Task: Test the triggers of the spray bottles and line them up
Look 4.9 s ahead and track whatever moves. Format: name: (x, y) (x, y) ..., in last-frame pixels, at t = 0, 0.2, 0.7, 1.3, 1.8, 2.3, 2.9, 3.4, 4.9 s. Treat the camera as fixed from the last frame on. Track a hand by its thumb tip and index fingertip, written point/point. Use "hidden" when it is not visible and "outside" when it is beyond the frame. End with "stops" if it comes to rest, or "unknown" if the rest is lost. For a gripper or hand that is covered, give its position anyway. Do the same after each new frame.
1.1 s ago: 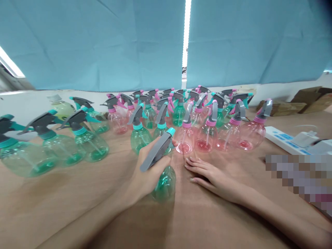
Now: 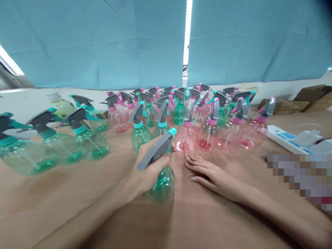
left hand: (167, 158)/(174, 153) (170, 157)/(180, 146) (172, 155)/(178, 137) (170, 156)/(178, 142) (168, 157)/(174, 150) (169, 157)/(171, 154) (167, 157)/(177, 142) (169, 154)/(176, 140) (168, 156)/(174, 150)

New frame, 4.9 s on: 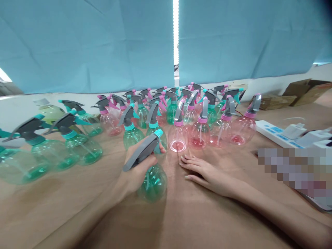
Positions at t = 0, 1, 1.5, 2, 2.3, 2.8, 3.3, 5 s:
green spray bottle with grey trigger head: (151, 175) (180, 168) (193, 185) (106, 210) (95, 170) (107, 147) (108, 140) (108, 140)
green spray bottle with grey trigger head: (132, 135) (132, 135) (132, 135) (132, 135) (132, 135) (132, 135) (122, 142) (140, 220)
left hand: (157, 158)/(163, 151) (190, 144)/(188, 137) (211, 178)/(200, 141) (82, 244)/(87, 203) outside/(53, 223) outside/(55, 223) outside/(52, 224) (145, 204)/(143, 171)
right hand: (186, 180)/(177, 165) (187, 199)/(181, 153) (187, 226)/(182, 167) outside/(98, 197) (81, 195)/(95, 158) (99, 160)/(105, 134) (101, 163)/(105, 150) outside/(123, 222)

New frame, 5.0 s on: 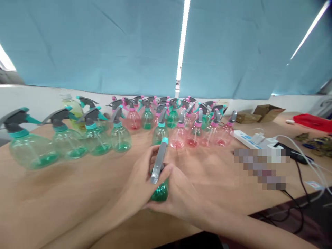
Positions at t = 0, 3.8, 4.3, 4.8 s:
green spray bottle with grey trigger head: (159, 183) (179, 159) stops
left hand: (169, 165)/(165, 147) (189, 142)/(193, 137) (188, 144)/(192, 140) (187, 145)/(190, 143)
right hand: (143, 204)/(150, 180) (187, 161)/(180, 156) stops

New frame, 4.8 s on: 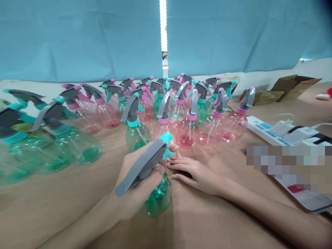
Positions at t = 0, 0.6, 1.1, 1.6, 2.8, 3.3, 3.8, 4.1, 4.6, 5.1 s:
left hand: (164, 167)/(172, 162) (163, 168)/(160, 168) unknown

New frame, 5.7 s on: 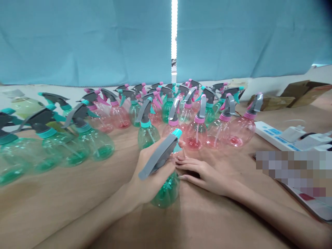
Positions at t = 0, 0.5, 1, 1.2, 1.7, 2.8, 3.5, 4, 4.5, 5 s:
green spray bottle with grey trigger head: (164, 181) (163, 183) (163, 183) (163, 183) (162, 183) (161, 184) (163, 180) (163, 178) (160, 179) (121, 166)
right hand: (182, 180)/(173, 169) (182, 179)/(173, 169) (182, 180)/(173, 169) (182, 180)/(173, 169) (182, 180)/(173, 170) (182, 180)/(172, 170) (182, 180)/(172, 169) (182, 178)/(174, 168) (181, 180)/(172, 172) (160, 158)/(158, 145)

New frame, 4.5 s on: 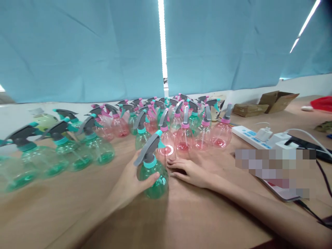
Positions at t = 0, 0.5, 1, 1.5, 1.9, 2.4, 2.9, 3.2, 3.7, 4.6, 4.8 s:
green spray bottle with grey trigger head: (153, 173) (124, 165) (125, 148) (125, 144) (122, 145) (121, 142) stops
green spray bottle with grey trigger head: (143, 137) (143, 137) (142, 141) (143, 143) (141, 149) (141, 168) (150, 171) (151, 170) (146, 177) (135, 169) (135, 169)
left hand: (158, 171)/(155, 149) (125, 167)/(122, 158) (125, 149)/(119, 140) (125, 144)/(117, 136) (120, 152)/(110, 138) (124, 175)/(130, 168) (136, 158)/(137, 148) (137, 160)/(144, 154) (158, 154)/(160, 143) (144, 151)/(150, 140) (143, 153)/(150, 145)
right hand: (171, 176)/(164, 170) (154, 159)/(152, 148) (136, 149)/(150, 130) (136, 152)/(148, 134) (136, 160)/(145, 139) (134, 183)/(147, 158) (142, 187)/(154, 161) (144, 184)/(155, 157) (136, 198)/(150, 158) (161, 182)/(156, 168) (161, 181)/(156, 169)

